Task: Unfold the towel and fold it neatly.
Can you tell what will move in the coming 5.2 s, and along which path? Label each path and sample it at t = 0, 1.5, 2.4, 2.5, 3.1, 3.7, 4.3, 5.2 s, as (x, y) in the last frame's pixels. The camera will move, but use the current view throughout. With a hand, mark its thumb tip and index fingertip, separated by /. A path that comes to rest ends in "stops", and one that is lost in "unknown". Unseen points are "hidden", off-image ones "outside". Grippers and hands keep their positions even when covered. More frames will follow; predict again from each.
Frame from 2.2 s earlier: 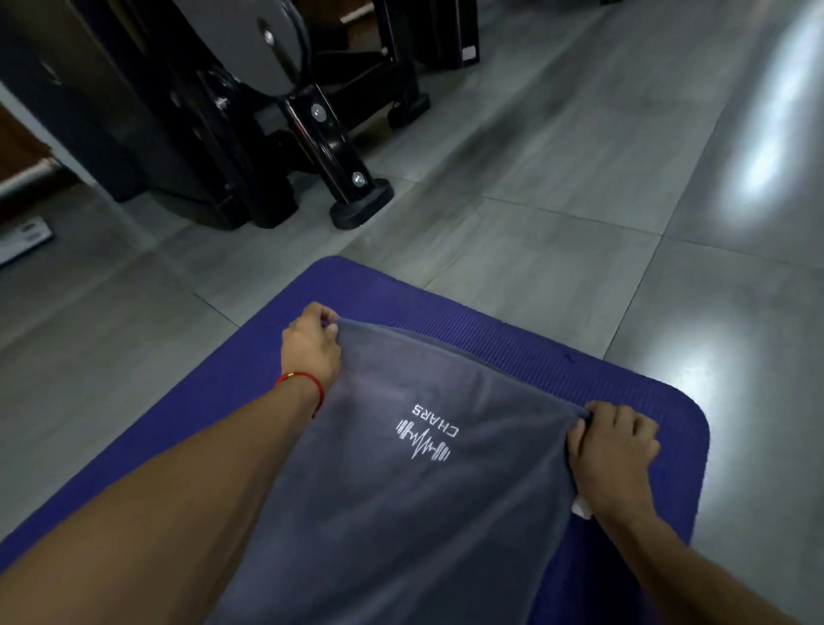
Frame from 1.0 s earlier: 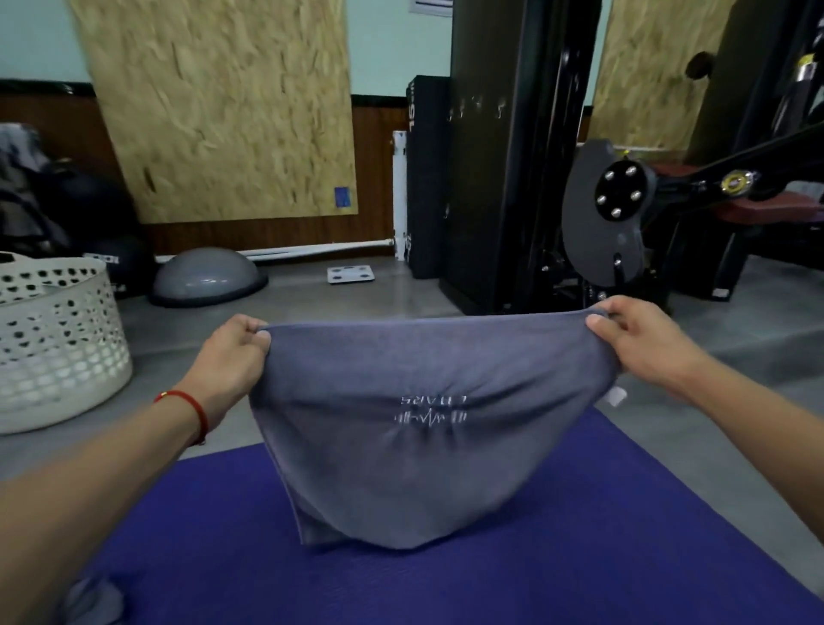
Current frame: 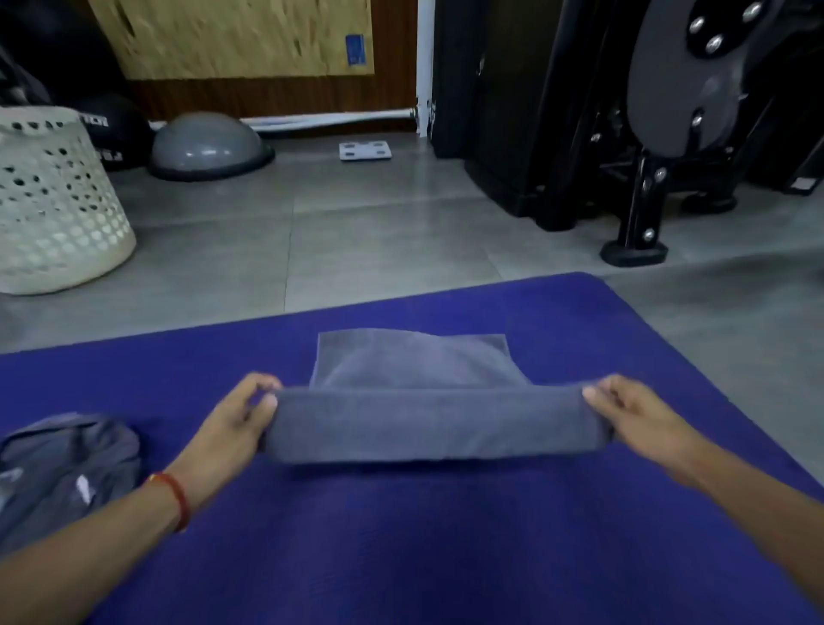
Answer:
grey towel with white logo: (431, 402) (389, 234) (422, 495) (424, 496) (429, 505) (429, 484) (427, 493) (418, 486)
left hand: (273, 396)/(282, 399) (207, 177)/(214, 169) outside outside (304, 382)/(298, 396) (304, 370)/(299, 374) (367, 463)/(356, 428) outside
right hand: (577, 388)/(591, 412) (571, 171)/(566, 173) outside (592, 609)/(596, 609) (495, 354)/(501, 365) (489, 348)/(499, 359) (494, 481)/(498, 439) outside

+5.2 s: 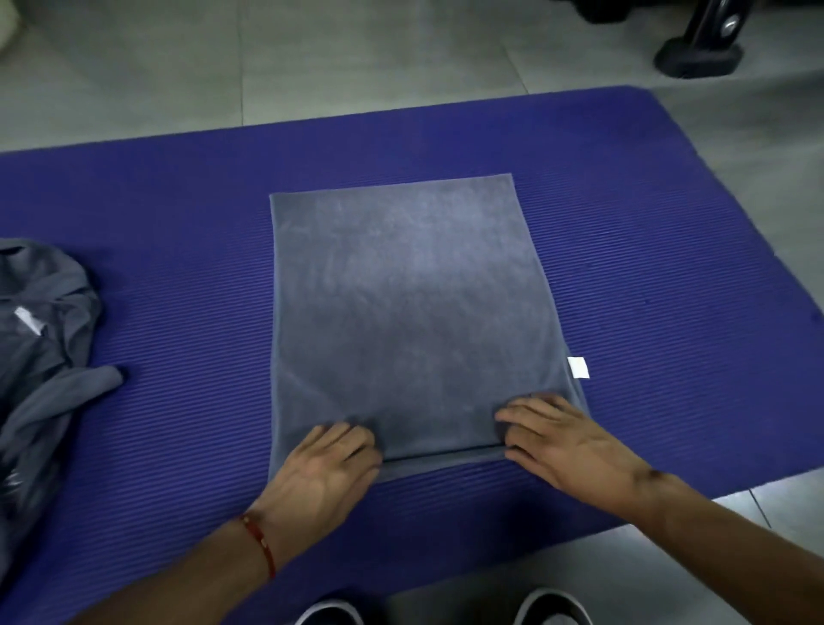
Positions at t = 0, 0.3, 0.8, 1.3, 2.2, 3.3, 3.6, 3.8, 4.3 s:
grey towel with white logo: (415, 322) (418, 326) (418, 328) (416, 326) (418, 328) (426, 305) (445, 446) (446, 412) (433, 384)
left hand: (375, 468)/(375, 469) (349, 347)/(361, 329) (370, 475)/(388, 469) (347, 506)/(355, 496) (287, 501)/(301, 488) (254, 337)/(274, 333) (259, 506)/(283, 495) (268, 380)/(282, 380) (267, 338)/(265, 343)
right hand: (506, 450)/(511, 444) (500, 341)/(495, 322) (495, 453)/(501, 459) (545, 471)/(547, 461) (580, 458)/(570, 429) (590, 296)/(587, 318) (632, 424)/(621, 429) (599, 336)/(599, 345) (545, 273)/(552, 282)

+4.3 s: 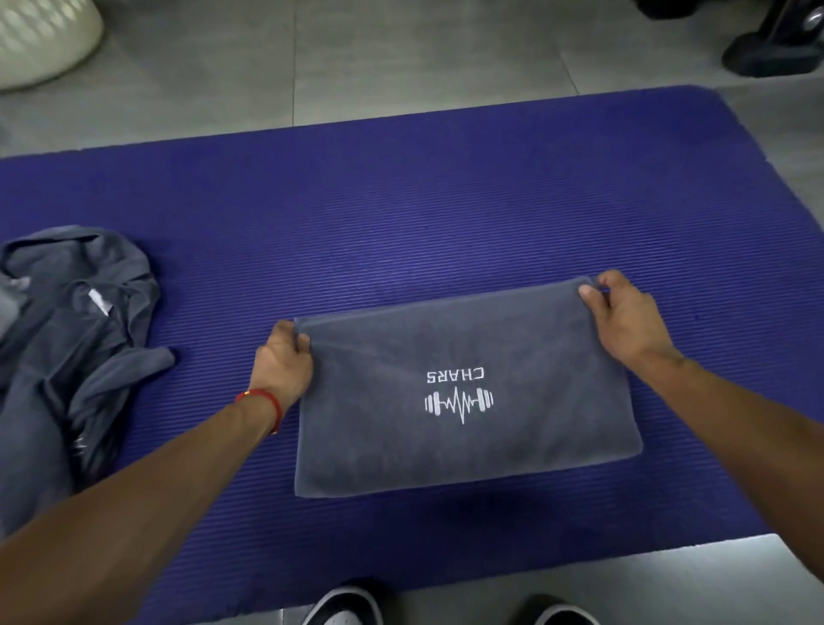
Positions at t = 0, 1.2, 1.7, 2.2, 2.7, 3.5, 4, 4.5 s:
grey towel with white logo: (461, 389) (469, 390) (412, 368) (380, 408) (380, 404) (388, 405) (509, 388) (491, 418)
left hand: (303, 333)/(302, 337) (458, 416)/(475, 371) (490, 358)/(495, 352) (308, 386)/(313, 375) (310, 370)/(305, 362) (314, 373)/(293, 345) (450, 482)/(473, 413) (434, 462)/(449, 457)
right hand: (584, 284)/(592, 293) (575, 373)/(594, 387) (509, 366)/(525, 358) (437, 437)/(417, 400) (433, 400)/(416, 376) (415, 321)/(425, 321) (594, 422)/(606, 413) (551, 465)/(524, 448)

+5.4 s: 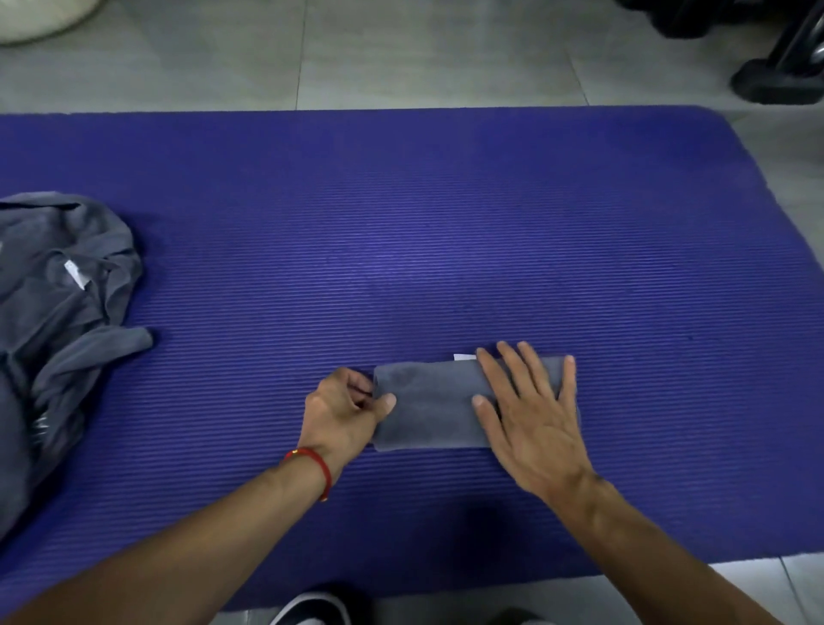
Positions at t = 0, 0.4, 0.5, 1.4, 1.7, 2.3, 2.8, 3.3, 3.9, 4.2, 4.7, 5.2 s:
grey towel with white logo: (463, 405) (465, 406) (468, 406) (485, 340) (490, 338) (566, 131) (539, 145) stops
grey towel with white logo: (32, 412) (32, 412) (32, 412) (32, 412) (32, 412) (32, 412) (32, 412) (32, 412) (32, 412) outside (279, 304) (399, 333)
left hand: (391, 394)/(372, 386) (394, 396)/(378, 364) (396, 398)/(380, 364) (424, 276)/(412, 269) (421, 308)/(426, 314) (494, 95)/(501, 110) (461, 195)/(445, 170) (463, 186)/(447, 158) (209, 411)/(218, 348) (1, 360)/(2, 358) (371, 329)/(343, 276) (302, 292)/(302, 323)
right hand: (484, 397)/(491, 359) (518, 386)/(533, 352) (522, 394)/(539, 353) (560, 314)/(550, 317) (554, 309)/(559, 313) (639, 103)/(646, 103) (519, 140)/(533, 118) (494, 274)/(518, 255) (283, 334)/(296, 335) (146, 354)/(159, 379) (399, 248)/(442, 254) (566, 299)/(634, 317)

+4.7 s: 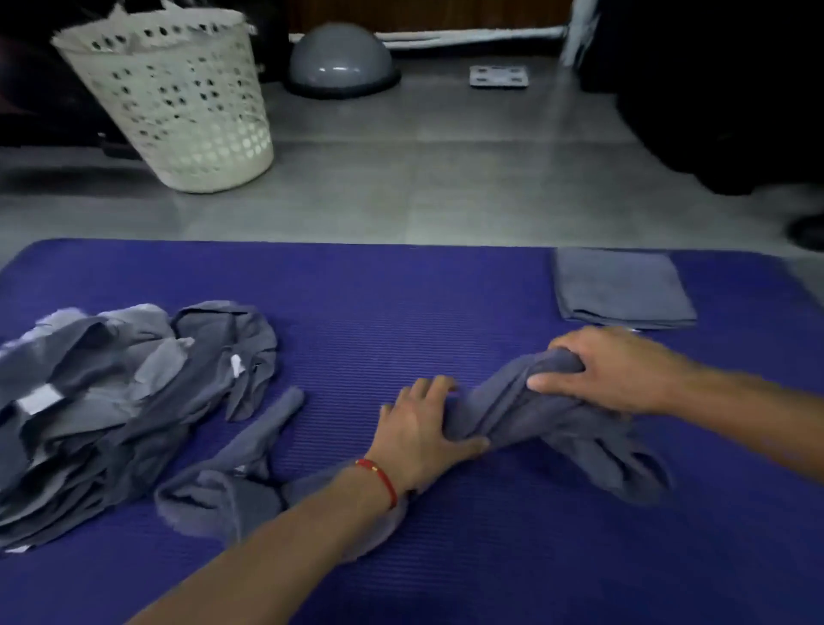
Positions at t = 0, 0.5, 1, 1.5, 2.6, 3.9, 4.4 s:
grey towel with white logo: (470, 425) (504, 447) (551, 468) (592, 421) (576, 484) (650, 474) (694, 494)
left hand: (484, 440)/(458, 390) (419, 399)/(412, 424) (559, 487)/(553, 415) (603, 320)/(588, 320) (631, 341)/(623, 339) (724, 294)/(707, 293) outside
right hand: (525, 380)/(558, 387) (659, 430)/(729, 455) (618, 441)/(623, 440) (674, 310)/(661, 297) outside/(818, 577) outside outside

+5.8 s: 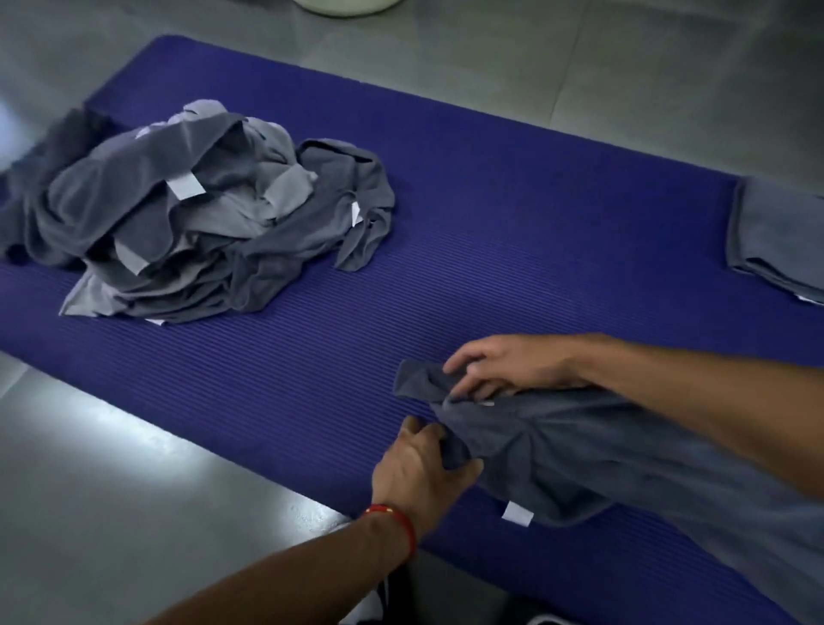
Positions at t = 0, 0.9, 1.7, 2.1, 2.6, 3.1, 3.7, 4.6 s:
grey towel with white logo: (618, 457) (611, 408) (685, 415) (685, 415) (685, 415) (685, 415) (745, 454) (790, 445)
left hand: (481, 458)/(455, 444) (407, 413)/(397, 424) (342, 407)/(328, 402) (482, 489)/(482, 480) (493, 477)/(484, 481) (554, 497)/(558, 481) (802, 440)/outside (770, 431)/(791, 393)
right hand: (464, 369)/(445, 374) (490, 179)/(497, 181) (466, 357)/(452, 332) (665, 588)/(636, 522) (685, 584)/(675, 548) outside outside outside

